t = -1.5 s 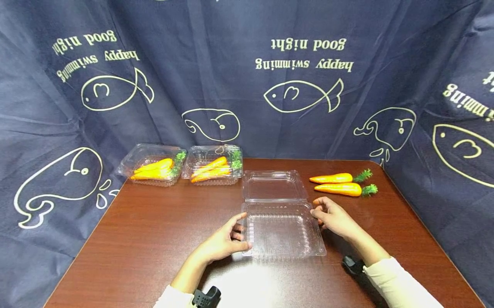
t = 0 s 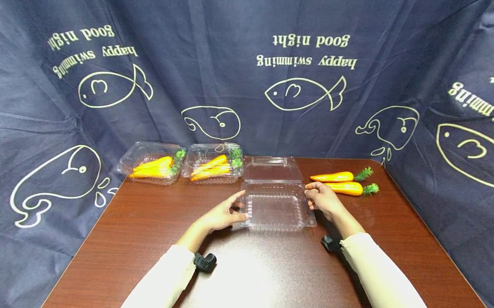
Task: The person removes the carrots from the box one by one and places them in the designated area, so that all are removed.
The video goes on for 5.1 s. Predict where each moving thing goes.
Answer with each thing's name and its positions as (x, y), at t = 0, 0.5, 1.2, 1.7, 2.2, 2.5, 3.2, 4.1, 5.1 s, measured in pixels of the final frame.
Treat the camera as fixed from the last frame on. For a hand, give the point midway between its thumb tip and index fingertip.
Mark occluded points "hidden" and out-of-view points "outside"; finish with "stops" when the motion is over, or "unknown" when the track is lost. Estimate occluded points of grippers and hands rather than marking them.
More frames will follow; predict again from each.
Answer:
empty clear plastic clamshell box: (273, 195) (273, 191) (273, 190) (273, 190) (273, 190) (274, 190) (273, 190) (271, 189) (264, 188)
clear plastic clamshell box with carrots: (212, 162) (212, 162) (212, 162) (212, 162) (212, 161) (211, 163) (209, 172) (201, 190) (185, 211)
toy carrot with green top: (215, 162) (215, 162) (215, 162) (218, 160) (217, 161) (217, 162) (213, 171) (205, 187) (189, 207)
toy carrot with green top: (215, 170) (215, 170) (215, 170) (221, 169) (221, 169) (219, 170) (216, 179) (206, 199) (190, 221)
left hand: (251, 204) (248, 198) (232, 178) (217, 158) (217, 164) (216, 165) (211, 177) (200, 197) (182, 221)
right hand: (310, 191) (309, 187) (309, 186) (308, 185) (309, 185) (309, 186) (307, 185) (306, 185) (299, 184)

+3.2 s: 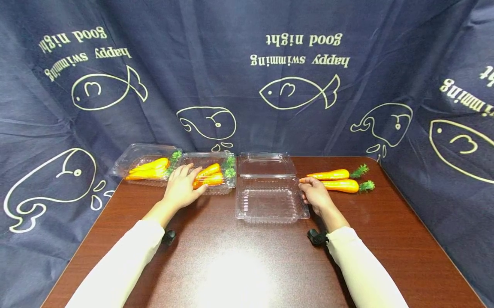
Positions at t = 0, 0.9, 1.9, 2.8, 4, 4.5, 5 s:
empty clear plastic clamshell box: (269, 189) (268, 189) (260, 188) (240, 187) (224, 186) (217, 187) (209, 188)
clear plastic clamshell box with carrots: (205, 172) (197, 190) (182, 212) (160, 225) (144, 237) (139, 242) (139, 242)
toy carrot with green top: (209, 171) (201, 188) (185, 208) (163, 222) (147, 232) (143, 238) (143, 237)
toy carrot with green top: (211, 180) (202, 199) (186, 222) (160, 238) (144, 250) (139, 255) (139, 254)
left hand: (207, 177) (196, 198) (178, 222) (151, 239) (133, 253) (127, 259) (127, 259)
right hand: (304, 183) (303, 183) (296, 183) (277, 181) (261, 180) (254, 181) (245, 181)

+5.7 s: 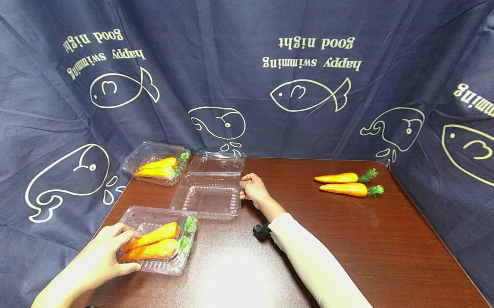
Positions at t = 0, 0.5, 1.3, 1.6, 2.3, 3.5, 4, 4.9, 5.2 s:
clear plastic clamshell box with carrots: (157, 240) (166, 240) (182, 245) (194, 247) (232, 249) (283, 244) (279, 222) (270, 202) (269, 201)
toy carrot with green top: (161, 234) (170, 235) (185, 239) (197, 241) (233, 242) (280, 237) (277, 218) (270, 200) (269, 198)
toy carrot with green top: (157, 250) (167, 251) (182, 256) (194, 257) (234, 257) (283, 253) (280, 231) (272, 212) (271, 210)
left hand: (144, 256) (155, 256) (171, 260) (182, 262) (223, 263) (276, 257) (273, 232) (264, 211) (262, 209)
right hand: (245, 182) (243, 180) (239, 182) (238, 182) (264, 181) (314, 186) (317, 193) (308, 211) (306, 212)

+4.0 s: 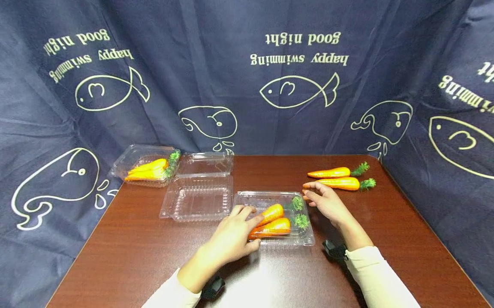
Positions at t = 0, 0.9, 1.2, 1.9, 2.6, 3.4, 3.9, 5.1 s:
clear plastic clamshell box with carrots: (272, 219) (263, 200) (262, 199) (260, 198) (259, 196) (263, 198) (272, 197) (273, 198)
toy carrot with green top: (270, 215) (263, 197) (262, 196) (260, 195) (258, 194) (260, 196) (267, 196) (269, 195)
toy carrot with green top: (273, 228) (265, 209) (264, 208) (263, 206) (262, 205) (265, 207) (273, 206) (275, 205)
left hand: (266, 230) (257, 209) (255, 207) (257, 209) (255, 208) (236, 203) (244, 208) (249, 212)
right hand: (309, 189) (301, 207) (299, 208) (293, 211) (291, 211) (295, 213) (304, 211) (306, 213)

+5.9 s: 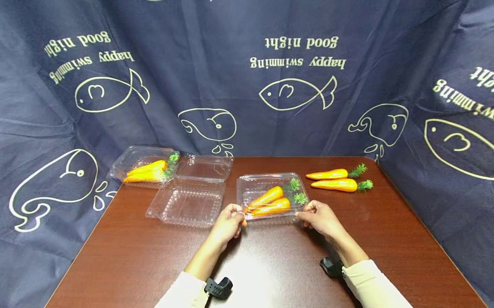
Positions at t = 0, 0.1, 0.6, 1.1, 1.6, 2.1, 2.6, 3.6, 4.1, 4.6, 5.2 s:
toy carrot with green top: (269, 197) (270, 197) (270, 197) (271, 196) (270, 196) (269, 196) (268, 198) (265, 205) stops
toy carrot with green top: (274, 206) (274, 206) (275, 206) (275, 206) (275, 206) (273, 207) (273, 209) (273, 215) (272, 219) stops
left hand: (248, 215) (248, 215) (248, 214) (249, 213) (251, 213) (251, 215) (250, 217) (244, 219) (242, 222) stops
right hand: (306, 215) (305, 216) (304, 214) (305, 214) (305, 212) (305, 211) (309, 204) (313, 189) (312, 171) (307, 164) (302, 170)

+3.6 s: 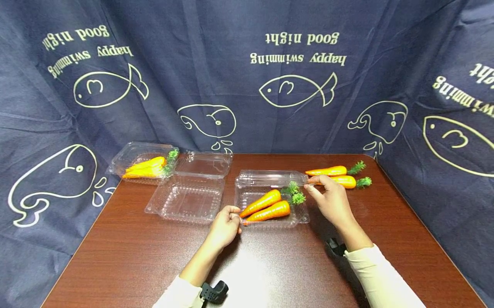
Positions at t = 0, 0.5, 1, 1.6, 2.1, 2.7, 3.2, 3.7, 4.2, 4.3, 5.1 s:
right hand: (312, 185) (312, 168) (306, 161) (301, 167) (301, 174) (301, 177) (292, 174) (268, 192) (264, 206) (263, 209) (268, 214)

